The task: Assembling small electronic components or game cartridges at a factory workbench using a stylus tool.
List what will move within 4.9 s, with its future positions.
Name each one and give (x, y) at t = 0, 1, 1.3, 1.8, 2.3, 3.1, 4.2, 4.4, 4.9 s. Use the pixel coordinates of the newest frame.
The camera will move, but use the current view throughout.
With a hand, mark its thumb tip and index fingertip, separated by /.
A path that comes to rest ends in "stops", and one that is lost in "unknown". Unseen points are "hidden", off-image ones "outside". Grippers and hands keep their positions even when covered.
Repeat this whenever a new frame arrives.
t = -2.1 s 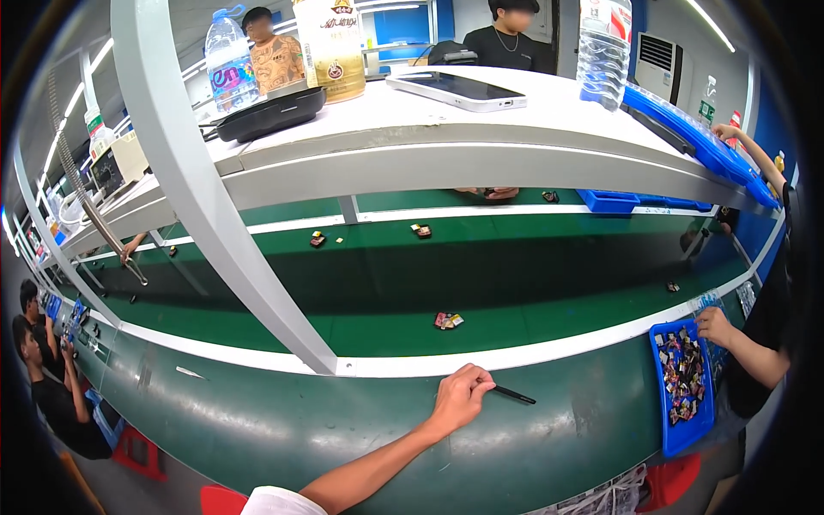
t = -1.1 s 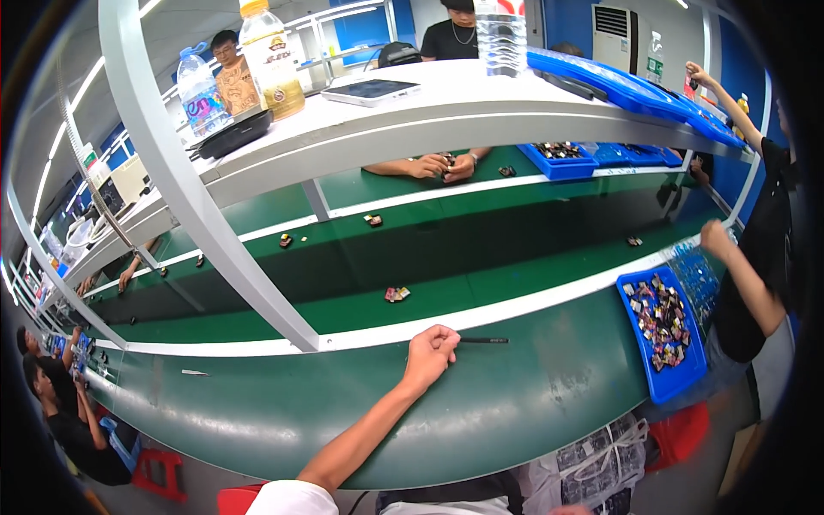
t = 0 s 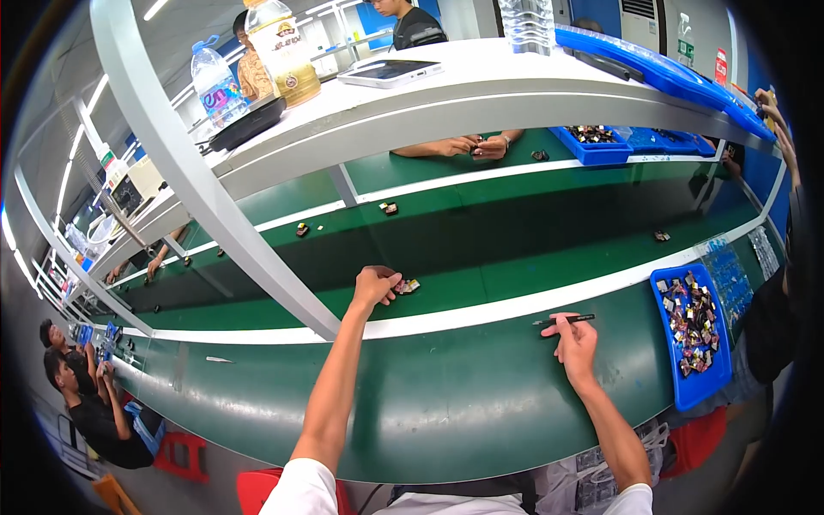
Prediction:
black stylus-like tweezers: (566, 319) (521, 305) (523, 317) (521, 319) (517, 327) (518, 322) (514, 325) (516, 327) (513, 334)
small electronic module with yellow-taped battery: (404, 286) (477, 326) stops
left hand: (397, 274)/(395, 276) (473, 324)/(476, 322) stops
right hand: (560, 316)/(552, 319) (514, 306)/(513, 303) (507, 325)/(514, 315) (506, 327)/(512, 318) (501, 333)/(507, 327) (503, 329)/(506, 325) (499, 331)/(504, 325) (499, 334)/(505, 328) (499, 338)/(502, 335)

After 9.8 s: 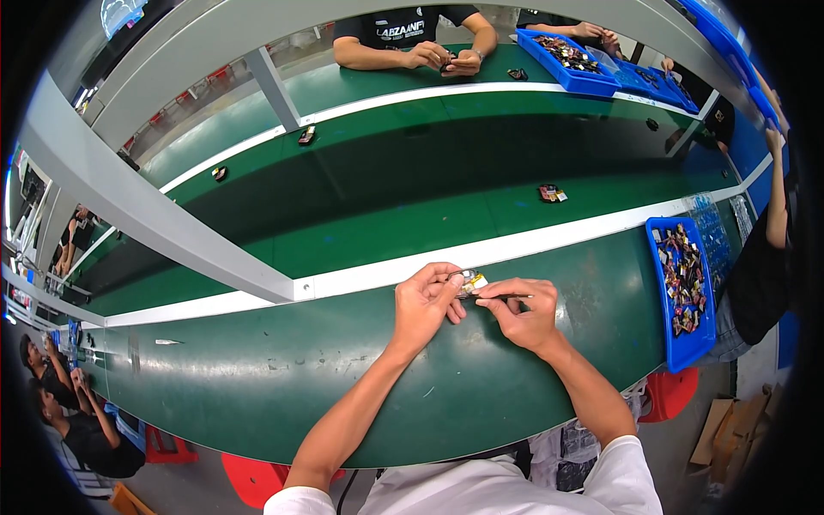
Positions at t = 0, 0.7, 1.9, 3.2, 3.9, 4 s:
black stylus-like tweezers: (503, 296) (498, 301) (499, 291) (513, 269) (523, 262) (527, 265)
left hand: (458, 276)/(460, 271) (459, 279)/(459, 276) (463, 280)/(459, 269) (473, 289)/(471, 271) (468, 286)/(468, 272) (465, 282)/(464, 269)
right hand: (483, 298)/(486, 294) (483, 299)/(484, 300) (487, 294)/(488, 288) (497, 277)/(501, 271) (504, 270)/(511, 261) (507, 273)/(515, 267)

